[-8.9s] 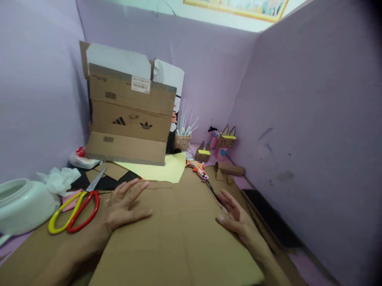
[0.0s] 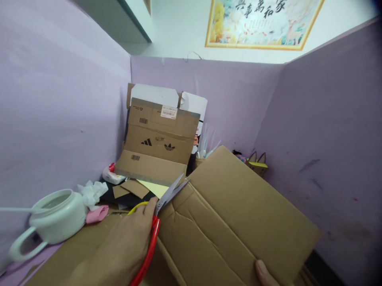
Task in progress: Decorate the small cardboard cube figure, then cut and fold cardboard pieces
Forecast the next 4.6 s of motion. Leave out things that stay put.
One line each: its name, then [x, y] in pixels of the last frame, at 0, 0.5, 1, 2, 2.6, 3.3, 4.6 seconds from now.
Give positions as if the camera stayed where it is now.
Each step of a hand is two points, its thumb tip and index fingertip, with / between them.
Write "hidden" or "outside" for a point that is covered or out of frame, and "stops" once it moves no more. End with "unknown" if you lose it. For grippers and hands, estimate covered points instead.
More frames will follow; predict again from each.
brown cardboard sheet marked J01: hidden hidden [231, 234] [237, 248] [236, 261] [237, 259] [234, 252]
scissors with red and yellow handles: hidden hidden [136, 215] [137, 228] stops

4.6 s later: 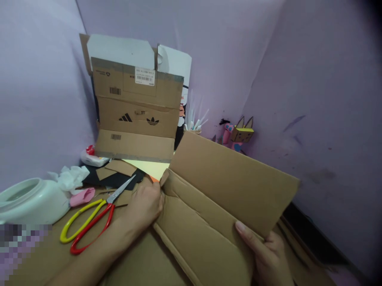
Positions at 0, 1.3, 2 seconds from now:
brown cardboard sheet marked J01: [218, 208] [224, 202] [225, 204]
right hand: [239, 223]/[231, 215] [246, 216]/[243, 205] [241, 220]/[238, 214]

